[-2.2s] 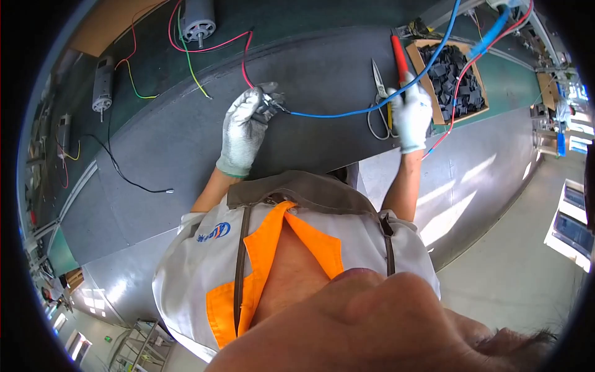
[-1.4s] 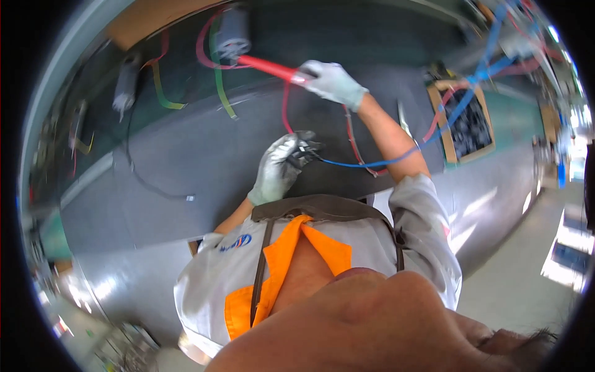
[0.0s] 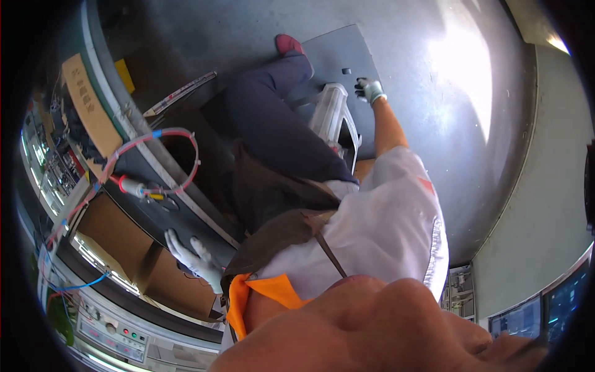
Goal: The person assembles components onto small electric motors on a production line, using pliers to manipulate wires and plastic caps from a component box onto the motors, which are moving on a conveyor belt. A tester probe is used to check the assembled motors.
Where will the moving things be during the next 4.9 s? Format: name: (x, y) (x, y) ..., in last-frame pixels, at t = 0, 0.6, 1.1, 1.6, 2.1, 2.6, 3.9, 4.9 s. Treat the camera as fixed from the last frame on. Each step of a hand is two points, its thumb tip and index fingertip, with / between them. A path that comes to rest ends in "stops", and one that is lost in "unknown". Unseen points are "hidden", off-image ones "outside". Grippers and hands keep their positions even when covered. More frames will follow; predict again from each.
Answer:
scissors with yellow handle: (160, 198) (160, 198) (160, 198) (160, 198) (160, 198) (160, 198) (161, 279) (217, 326)
small black plastic cap: (346, 71) (342, 80) (342, 91) (343, 89) (214, 50) hidden (144, 191) (144, 191)
left hand: (189, 236)/(168, 231) (238, 273)/(244, 274) (228, 271)/(228, 264) (205, 269)/(191, 256) (193, 180)/(166, 178) (174, 223)/(162, 223) (152, 196)/(144, 191) (152, 195)/(143, 189)
right hand: (362, 76)/(360, 75) (350, 82)/(355, 80) (338, 80)/(342, 87) (341, 79)/(346, 83) (210, 55)/(210, 52) (130, 186)/(119, 179) (197, 287)/(159, 266) (223, 334)/(205, 342)

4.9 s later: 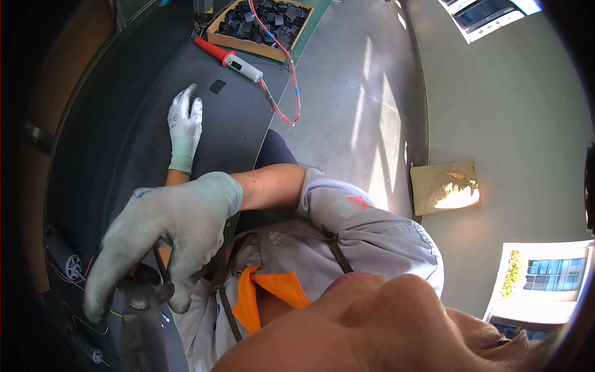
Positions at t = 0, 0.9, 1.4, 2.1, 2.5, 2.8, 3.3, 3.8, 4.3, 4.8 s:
scissors with yellow handle: (141, 302) (147, 265) (224, 205) (152, 257) (187, 273) (187, 130) (228, 116) (239, 84) (262, 69) (260, 71)
left hand: (197, 98)/(194, 86) (199, 101)/(196, 89) (210, 97)/(202, 83) (200, 98)/(197, 85) (205, 99)/(201, 87) (200, 100)/(198, 88) (171, 99)/(167, 89) (178, 99)/(175, 88) (183, 102)/(180, 91) (187, 99)/(184, 89)
right hand: (186, 312)/(110, 313) (183, 276)/(117, 243) (167, 212)/(113, 174) (173, 251)/(106, 216) (186, 250)/(141, 249) (207, 157)/(188, 110) (244, 134)/(239, 104) (245, 101)/(249, 78) (272, 76)/(266, 66) (266, 70)/(266, 62)

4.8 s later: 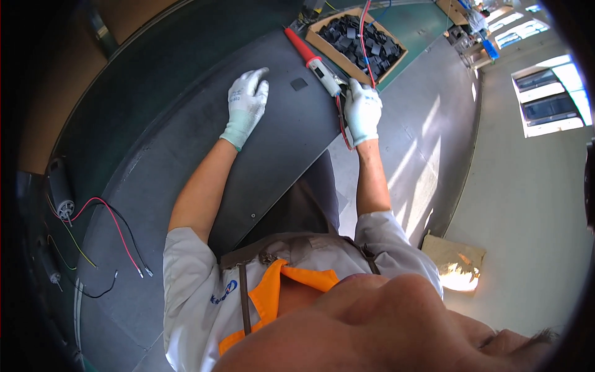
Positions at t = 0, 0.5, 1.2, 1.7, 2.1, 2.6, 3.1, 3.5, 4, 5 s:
grey motor with wires: hidden outside outside (246, 2) (208, 116) (214, 128) (244, 135) (241, 131) (231, 128) (234, 136)
small black plastic cap: (298, 84) (298, 84) (298, 84) (298, 84) (298, 84) (298, 84) (286, 87) (274, 90) (259, 95) (242, 110)
left hand: (265, 81)/(266, 70) (229, 78)/(226, 64) (216, 95)/(214, 75) (209, 80)/(204, 66) (191, 82)/(185, 72) (186, 99)/(185, 83) (212, 121)/(213, 99) (212, 119)/(210, 97) (224, 111)/(226, 92) (229, 112)/(230, 100)
right hand: (348, 91)/(352, 84) (256, 62)/(251, 49) outside (245, 19)/(267, 5) (222, 159)/(232, 115) (312, 116)/(308, 108) (285, 99)/(293, 90) (297, 102)/(299, 92) (263, 95)/(255, 85) (244, 113)/(237, 108)

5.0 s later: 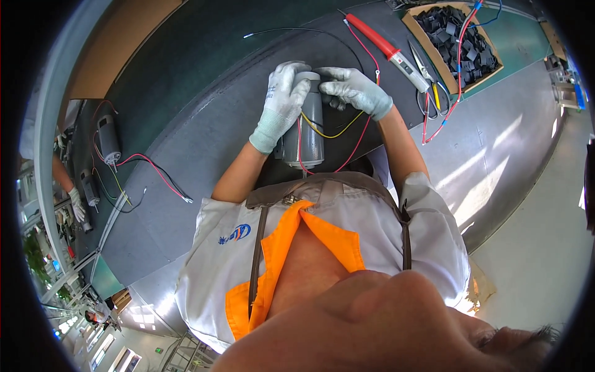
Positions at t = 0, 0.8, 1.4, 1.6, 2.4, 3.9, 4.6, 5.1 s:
grey motor with wires: (303, 123) (304, 124) (300, 127) (304, 122) (336, 114) (359, 116) stops
small black plastic cap: (318, 86) (310, 85) (300, 86) (308, 81) hidden hidden hidden hidden
left hand: (304, 83)/(308, 70) (307, 89)/(306, 70) (301, 87)/(300, 70) (309, 83)/(308, 64) (328, 76)/(334, 63) (359, 71)/(371, 67) (364, 76)/(368, 69) (364, 73)/(367, 66)
right hand: (320, 88)/(314, 76) (314, 93)/(315, 71) (309, 84)/(307, 72) (319, 80)/(316, 68) (445, 26)/(452, 28) (384, 85)/(377, 62) (372, 86)/(366, 74) (386, 77)/(379, 69)

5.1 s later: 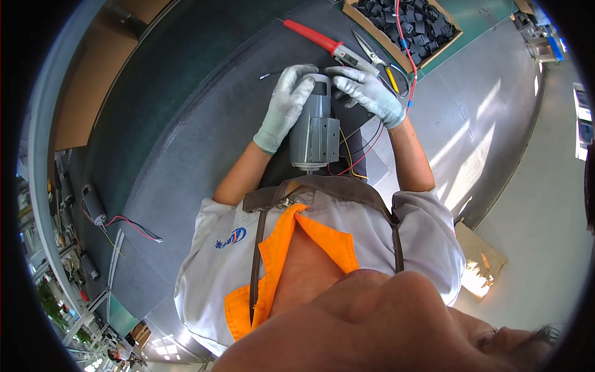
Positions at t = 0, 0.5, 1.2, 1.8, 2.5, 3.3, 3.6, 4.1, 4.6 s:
grey motor with wires: (312, 124) (313, 124) (311, 120) (310, 120) (309, 121) (306, 123) (249, 74) (206, 20) (206, 20)
small black plastic cap: (319, 88) (316, 86) (312, 86) (309, 84) (309, 89) (303, 93) (233, 52) (194, 3) (194, 3)
left hand: (310, 81)/(313, 71) (308, 90)/(311, 69) (313, 105)/(303, 61) (309, 102)/(304, 67) (305, 93)/(300, 71) (308, 167)/(295, 126) (276, 105)/(246, 76) (251, 66)/(244, 55) (216, 203)/(225, 195)
right hand: (334, 79)/(328, 71) (314, 90)/(317, 73) (314, 84)/(314, 77) (326, 90)/(319, 74) (324, 89)/(324, 77) (329, 124)/(336, 113) (266, 73)/(271, 58) (251, 112)/(250, 110) (409, 15)/(403, 9)

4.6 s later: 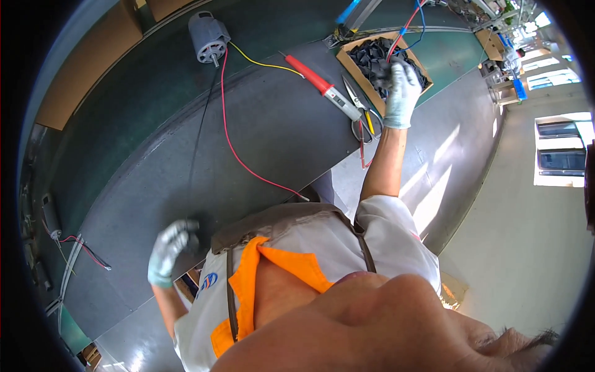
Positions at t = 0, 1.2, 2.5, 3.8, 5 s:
red and white tester probe: (327, 90) (327, 90) (327, 89) (343, 87) (343, 87)
blue test lead with clip: hidden (312, 143) (268, 135) (281, 146) hidden
left hand: (189, 233)/(197, 226) (271, 116)/(284, 112) (245, 116)/(259, 112) (258, 131)/(274, 134) (198, 97)/(188, 91)
right hand: (394, 65)/(390, 59) (322, 146)/(315, 138) (327, 113)/(330, 86) (316, 140)/(314, 112) (282, 106)/(276, 98)

